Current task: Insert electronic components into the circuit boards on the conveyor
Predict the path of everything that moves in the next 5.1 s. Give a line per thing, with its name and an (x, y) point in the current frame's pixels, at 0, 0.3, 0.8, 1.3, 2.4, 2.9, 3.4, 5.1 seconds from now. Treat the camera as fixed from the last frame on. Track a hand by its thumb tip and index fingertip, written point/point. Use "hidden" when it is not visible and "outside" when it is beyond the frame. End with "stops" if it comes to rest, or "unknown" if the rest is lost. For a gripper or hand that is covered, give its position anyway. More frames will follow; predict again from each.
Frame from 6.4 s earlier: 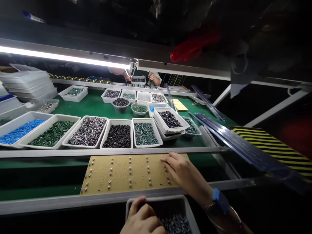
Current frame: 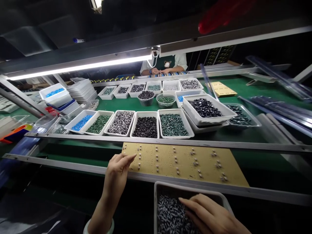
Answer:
left hand: (131, 159)/(136, 154) (131, 158)/(135, 157) (131, 157)/(137, 156) (135, 157)/(139, 158) outside/(199, 228) (191, 226)/(192, 229) outside/(193, 233) (134, 169)/(137, 168)

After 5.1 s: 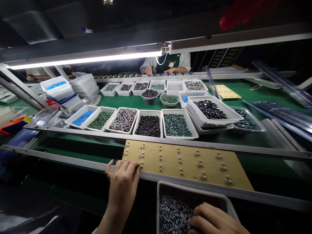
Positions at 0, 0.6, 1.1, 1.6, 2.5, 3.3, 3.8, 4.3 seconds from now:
left hand: (137, 167)/(140, 167) (137, 166)/(142, 167) (147, 173)/(152, 165) outside/(200, 222) (173, 218)/(169, 218) (172, 218)/(178, 222) (166, 210)/(178, 211) (153, 181)/(160, 180)

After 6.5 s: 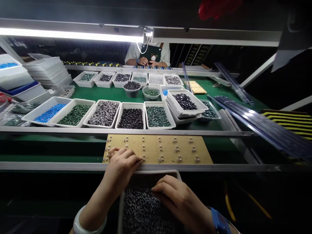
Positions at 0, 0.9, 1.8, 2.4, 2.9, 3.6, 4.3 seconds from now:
left hand: (140, 160)/(142, 161) (143, 170)/(145, 163) (158, 200)/(157, 204) (157, 197)/(164, 199) (138, 162)/(145, 160) (140, 150)/(141, 151) (141, 151)/(142, 150)
right hand: (156, 193)/(153, 192) (166, 171)/(157, 164) (161, 152)/(159, 152) (161, 153)/(159, 153) (163, 156)/(159, 150) (153, 197)/(151, 198) (154, 195)/(149, 194)

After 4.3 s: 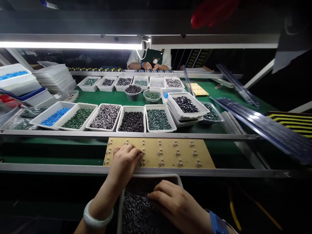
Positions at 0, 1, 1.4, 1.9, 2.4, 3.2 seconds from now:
left hand: (140, 154)/(142, 154) (162, 208)/(158, 206) (160, 200)/(159, 201) (158, 200)/(164, 195) (140, 167)/(149, 162) (141, 143)/(143, 145)
right hand: (153, 199)/(148, 198) (163, 144)/(160, 143) (160, 144)/(159, 146) (159, 145)/(158, 145) (162, 155)/(160, 155) (150, 205)/(154, 203)

